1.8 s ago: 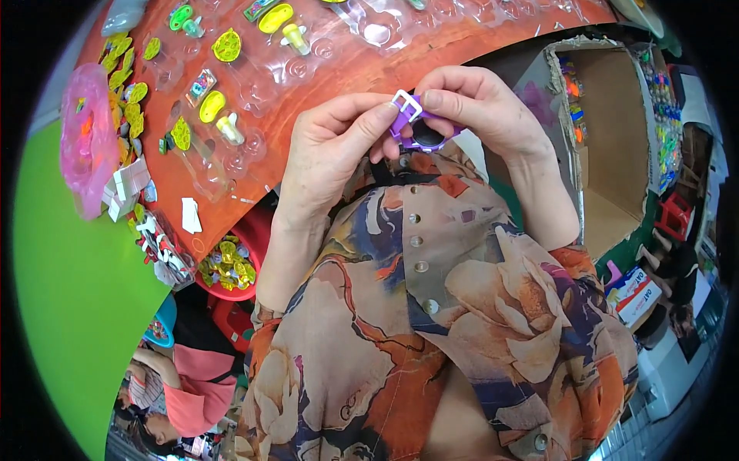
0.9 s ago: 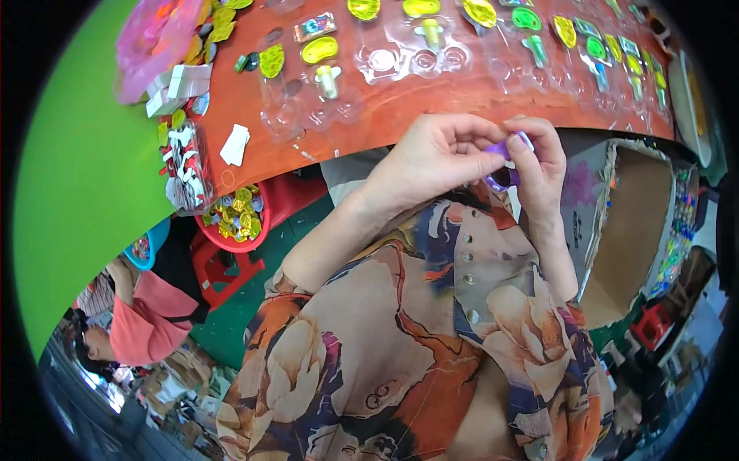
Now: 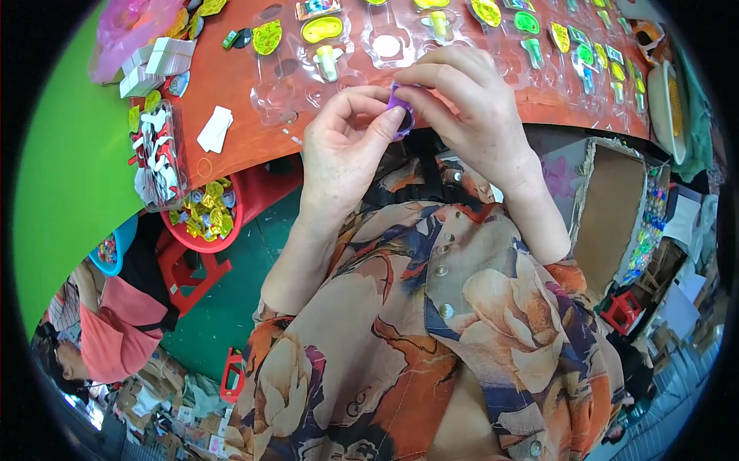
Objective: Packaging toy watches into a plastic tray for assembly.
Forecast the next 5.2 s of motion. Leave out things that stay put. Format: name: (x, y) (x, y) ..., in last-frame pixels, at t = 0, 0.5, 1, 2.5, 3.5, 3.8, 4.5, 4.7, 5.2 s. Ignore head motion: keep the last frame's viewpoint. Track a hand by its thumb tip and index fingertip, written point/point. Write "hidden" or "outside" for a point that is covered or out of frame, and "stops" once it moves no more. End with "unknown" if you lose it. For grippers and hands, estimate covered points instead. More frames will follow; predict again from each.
purple toy watch: (400, 113) (402, 108) (303, 84) (276, 65) (266, 55) (268, 77) stops
blue toy watch: hidden hidden hidden hidden hidden hidden outside outside (434, 70)
left hand: (396, 112)/(391, 110) (376, 133)/(347, 110) (287, 129)/(257, 123) (306, 107)/(292, 92) (335, 77)/(330, 56) (368, 19)/(361, 1) outside outside (478, 15)/(494, 26)
right hand: (411, 93)/(409, 79) (482, 23)/(459, 20) (292, 82)/(297, 67) (263, 43)/(275, 40) outside unknown

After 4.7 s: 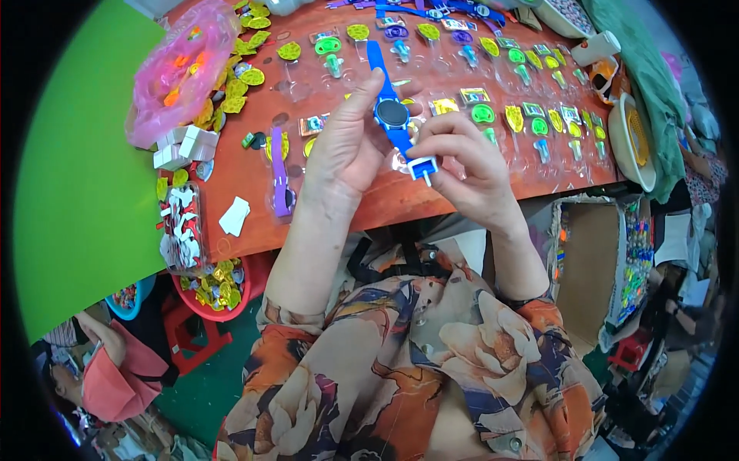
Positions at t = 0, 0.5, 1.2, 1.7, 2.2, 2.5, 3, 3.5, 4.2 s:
blue toy watch: (391, 113) (397, 184) (428, 184) (412, 192) (417, 195) (407, 197) (396, 184) (370, 141) (368, 132)
left hand: (370, 72)/(393, 80) (427, 139)/(442, 142) (374, 138)/(392, 130) (397, 180)/(401, 165) (414, 208)/(411, 193) (402, 209)/(388, 197) (388, 201)/(373, 184) (379, 182)/(375, 172) (392, 183)/(384, 168)
right hand: (430, 167)/(415, 152) (460, 122)/(438, 100) (483, 221)/(477, 211) (417, 176)/(410, 193) (428, 184)/(424, 174) (429, 201)/(416, 189) (418, 167)/(405, 168) (370, 135)/(370, 131) (384, 56)/(383, 54)

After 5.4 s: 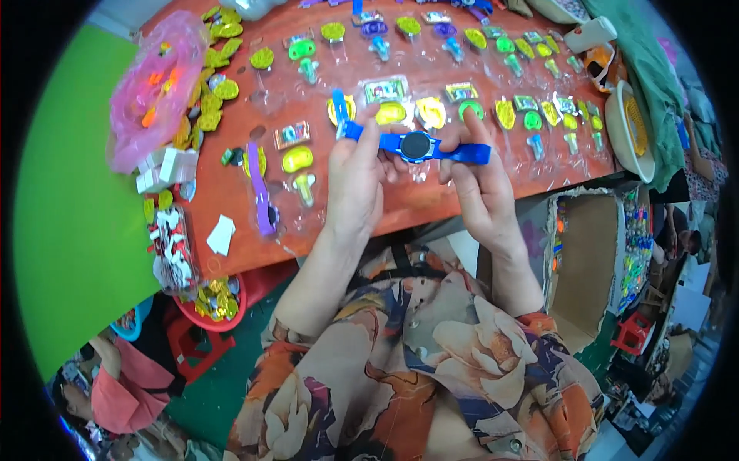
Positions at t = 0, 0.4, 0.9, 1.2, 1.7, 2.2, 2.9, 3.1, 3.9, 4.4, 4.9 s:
blue toy watch: (416, 145) (412, 187) (413, 175) (426, 204) (461, 176) (446, 152) (438, 142) (438, 138) (442, 133) stops
blue toy watch: outside outside outside outside outside outside outside outside outside (433, 167) (438, 199)
left hand: (370, 118)/(384, 107) (402, 153)/(415, 132) (399, 187)/(395, 173) (419, 216)/(421, 187) (459, 205)/(451, 181) (451, 197)/(456, 184) (448, 206)/(451, 186) (456, 205)/(454, 189) (456, 206)/(458, 188) (386, 111)/(404, 110) (411, 153)/(415, 139)
right hand: (457, 167)/(458, 118) (428, 187)/(414, 188) (414, 187)/(413, 159) (442, 205)/(434, 186) (480, 178)/(472, 160) (454, 147)/(452, 136) (440, 80)/(435, 66) (386, 7)/outside outside (452, 190)/(444, 170) (448, 187)/(435, 192)

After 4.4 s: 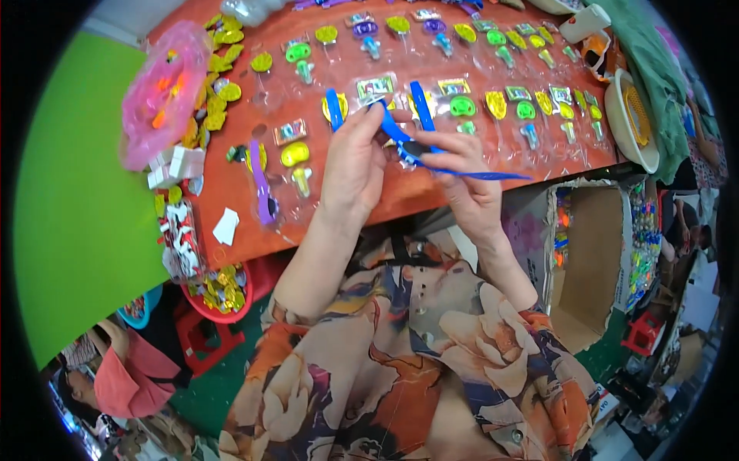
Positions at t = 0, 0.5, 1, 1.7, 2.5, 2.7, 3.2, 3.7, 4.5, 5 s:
blue toy watch: (412, 151) (423, 183) (421, 186) (424, 168) (444, 198) (475, 217) (525, 147) (523, 134) stops
left hand: (375, 104)/(393, 102) (400, 142)/(405, 130) (402, 158)/(400, 142) (411, 175)/(411, 158) (422, 207)/(425, 177) (443, 228)/(447, 214) (511, 154)/(502, 134) (487, 129)/(495, 117) (483, 131)/(491, 121) (483, 132)/(489, 122)
right hand: (437, 174)/(428, 155) (436, 174)/(425, 179) (430, 172)/(422, 182) (432, 158)/(422, 155) (467, 194)/(458, 187) (498, 171)/(480, 164) (510, 174)/(523, 159) (513, 159)/(525, 153) (507, 157)/(515, 156) (511, 160)/(518, 154)

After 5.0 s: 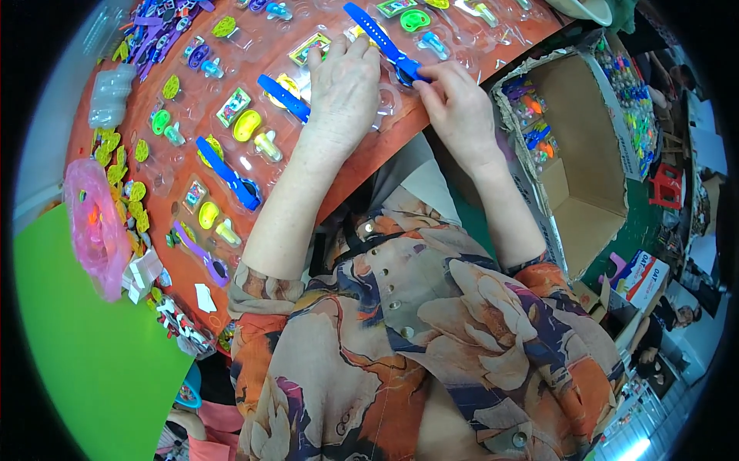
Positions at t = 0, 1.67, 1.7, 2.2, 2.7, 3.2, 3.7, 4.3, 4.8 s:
purple toy watch: hidden hidden hidden (115, 62) (243, 108) (380, 135) (350, 189) (362, 205) (369, 207)
left hand: (369, 73)/(370, 58) (195, 24)/(189, 27) (192, 24)/(186, 27) (124, 56)/(116, 54) (212, 103)/(249, 73) (265, 173)/(300, 199) (315, 150)/(323, 122) (314, 164)/(345, 149) (342, 184)/(342, 159)
right hand: (418, 86)/(423, 74) (455, 109)/(437, 86) (457, 110)/(439, 88) (476, 97)/(461, 78) (346, 74)/(318, 67) (482, 113)/(441, 77) (362, 178)/(354, 170) (360, 176)/(356, 187) (368, 178)/(368, 197)

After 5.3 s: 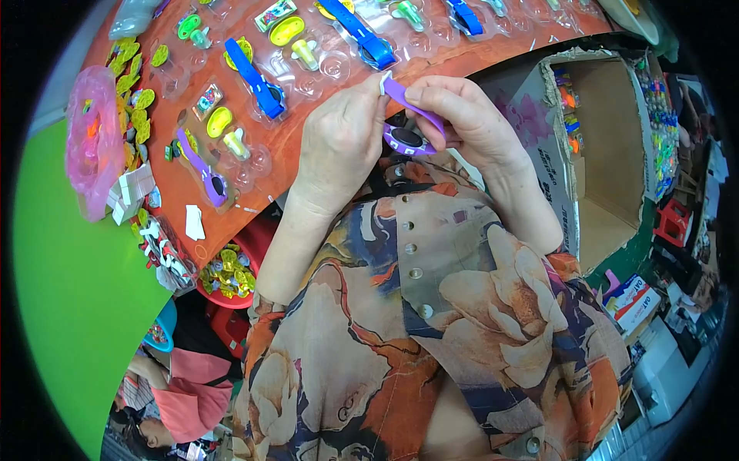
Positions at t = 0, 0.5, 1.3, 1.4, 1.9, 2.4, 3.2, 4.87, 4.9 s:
purple toy watch: (409, 129) (411, 132) (398, 117) (391, 113) (415, 87) (468, 68) outside outside outside
left hand: (383, 99)/(384, 78) (386, 113)/(394, 82) (393, 101)/(380, 62) (395, 102)/(378, 62) (403, 104)/(397, 85) (453, 102)/(443, 83) (467, 69)/(469, 57) unknown
right hand: (412, 91)/(398, 114) (414, 99)/(409, 123) (402, 94)/(392, 97) (404, 93)/(397, 88) (430, 93)/(416, 72) (501, 59)/(491, 41) (536, 14)/(544, 11) (447, 9)/(429, 1) (418, 8)/outside

